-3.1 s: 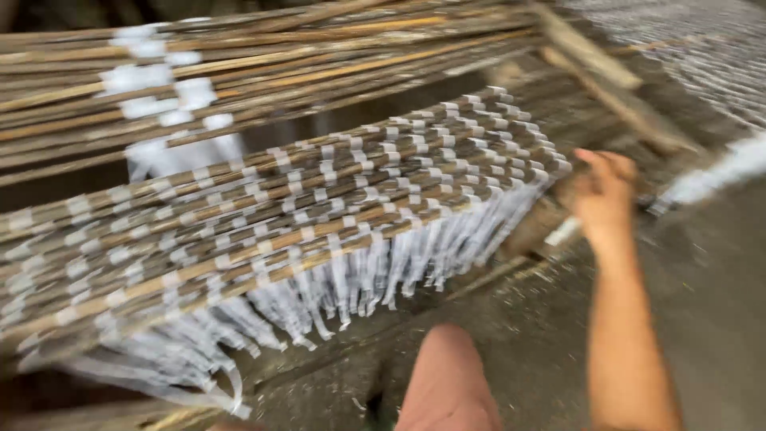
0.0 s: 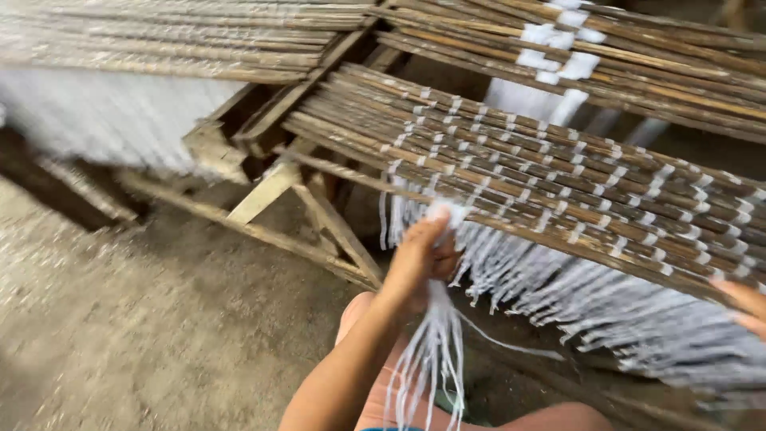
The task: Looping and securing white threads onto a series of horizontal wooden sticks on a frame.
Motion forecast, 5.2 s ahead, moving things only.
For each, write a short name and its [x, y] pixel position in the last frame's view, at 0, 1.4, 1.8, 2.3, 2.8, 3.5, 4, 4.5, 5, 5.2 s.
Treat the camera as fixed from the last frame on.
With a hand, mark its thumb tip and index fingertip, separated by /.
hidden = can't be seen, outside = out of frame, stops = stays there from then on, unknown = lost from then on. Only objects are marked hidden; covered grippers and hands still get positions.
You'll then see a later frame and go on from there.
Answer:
long thin wooden stick: [491, 224] [511, 254] stops
bundle of white threads: [439, 269] [497, 279] [490, 271] [498, 265] [488, 263] [483, 266] [485, 266] [486, 259] [484, 261] [481, 265]
left hand: [444, 214]/[434, 238] [499, 287]/[501, 287] [495, 278]/[495, 280] [507, 266]/[505, 270] [489, 260]/[494, 263] [487, 272]/[490, 271] [488, 272]/[490, 273] [483, 264]/[487, 274] [479, 273]/[481, 275] [488, 292]/[482, 279]
right hand: [749, 311]/[708, 275] [523, 289]/[517, 278] [517, 268]/[512, 268] [514, 266]/[513, 268] [546, 276]/[541, 273] [512, 264]/[511, 260] [507, 274]/[505, 268] [517, 274]/[514, 273] [576, 295]/[575, 294] [569, 295]/[563, 293]

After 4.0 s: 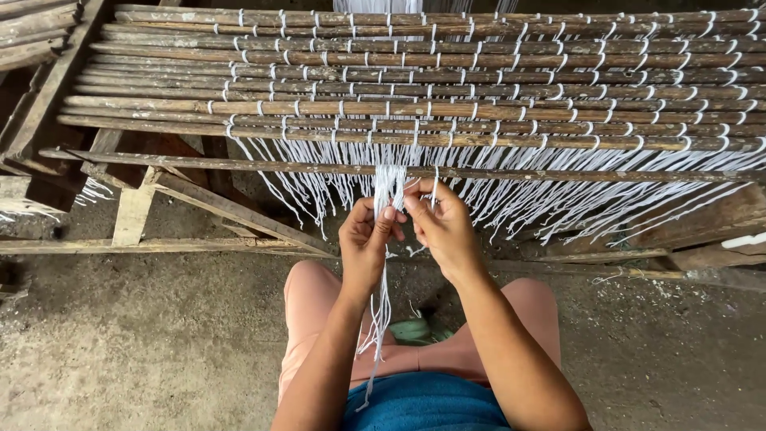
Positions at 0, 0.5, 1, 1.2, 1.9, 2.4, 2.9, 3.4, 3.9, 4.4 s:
bundle of white threads: [387, 201] [383, 194] [385, 195] [388, 199] [387, 201] [367, 195] [380, 200] [377, 205] [370, 206] [336, 203]
left hand: [391, 206]/[395, 207] [381, 202]/[390, 209] [385, 210]/[388, 211] [404, 224]/[394, 213] [420, 234]/[399, 218] [368, 213]/[369, 228] [382, 212]/[397, 222] [379, 226]/[384, 238] [374, 228]/[379, 244] [346, 225]/[352, 232]
right hand: [411, 201]/[409, 195] [420, 198]/[416, 198] [479, 198]/[478, 197] [472, 201]/[466, 201] [421, 199]/[416, 187] [533, 185]/[505, 190] [464, 233]/[446, 246] [472, 244]/[463, 243] [497, 222]/[494, 200] [559, 198]/[529, 206]

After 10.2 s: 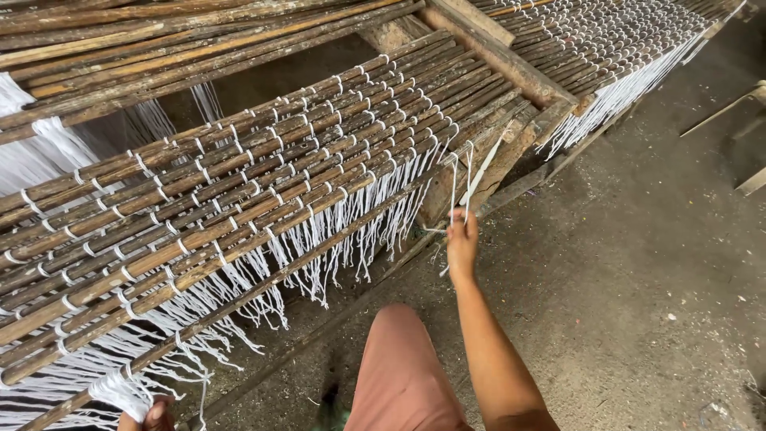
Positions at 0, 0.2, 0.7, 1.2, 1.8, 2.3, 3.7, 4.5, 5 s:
bundle of white threads: [126, 395] [155, 367] [167, 365] [143, 376] [135, 382] [118, 383] [145, 370] [111, 394] [125, 377]
left hand: [158, 401]/[162, 395] [186, 410]/[181, 373] [193, 384]/[196, 381] [154, 399]/[176, 390] [146, 400]/[163, 385] [139, 390]/[155, 391] [153, 397]/[174, 379] [93, 408]/[121, 385] [136, 386]/[146, 377]
right hand: [456, 217]/[449, 215] [444, 264]/[444, 260] [206, 365]/[191, 327] [180, 346]/[176, 340] [306, 258]/[301, 295] [431, 192]/[425, 215] [155, 376]/[150, 362] [190, 331]/[181, 326] [173, 346]/[165, 382]

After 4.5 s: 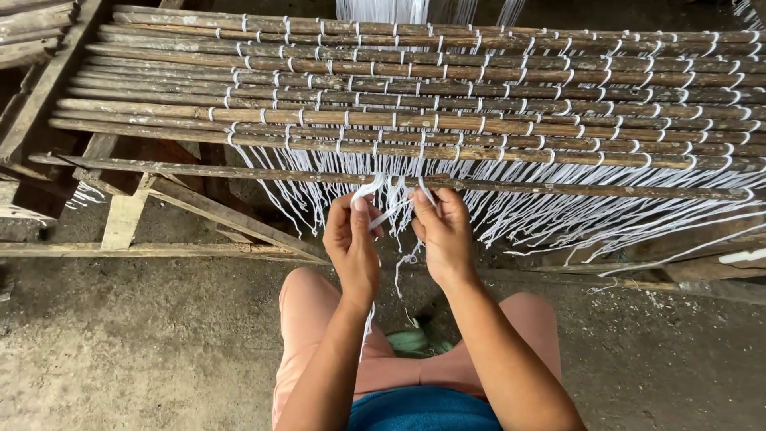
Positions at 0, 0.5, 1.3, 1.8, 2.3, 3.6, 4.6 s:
left hand: [356, 201]/[374, 200] [377, 208]/[384, 206] [377, 198]/[374, 186] [372, 200]/[370, 194] [371, 205]/[371, 199] stops
right hand: [421, 195]/[416, 188] [415, 197]/[394, 218] [659, 208]/[631, 232] [640, 204]/[602, 234] [629, 211]/[577, 224] [414, 201]/[414, 192] [393, 200]/[392, 195]

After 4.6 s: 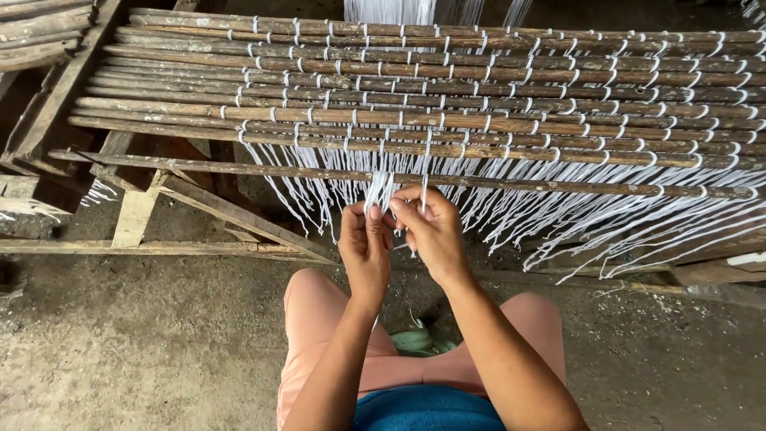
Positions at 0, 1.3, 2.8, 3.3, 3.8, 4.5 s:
bundle of white threads: [378, 198] [371, 197] [368, 199] [383, 194] [377, 196] [345, 183]
left hand: [373, 211]/[383, 209] [375, 212]/[384, 217] [371, 216]/[379, 219] [371, 209]/[386, 214] [367, 207]/[378, 208] [331, 191]/[339, 191]
right hand: [397, 203]/[397, 198] [491, 216]/[460, 239] [528, 230]/[499, 241] [442, 318]/[449, 326] [420, 195]/[412, 189] [420, 188]/[412, 189]

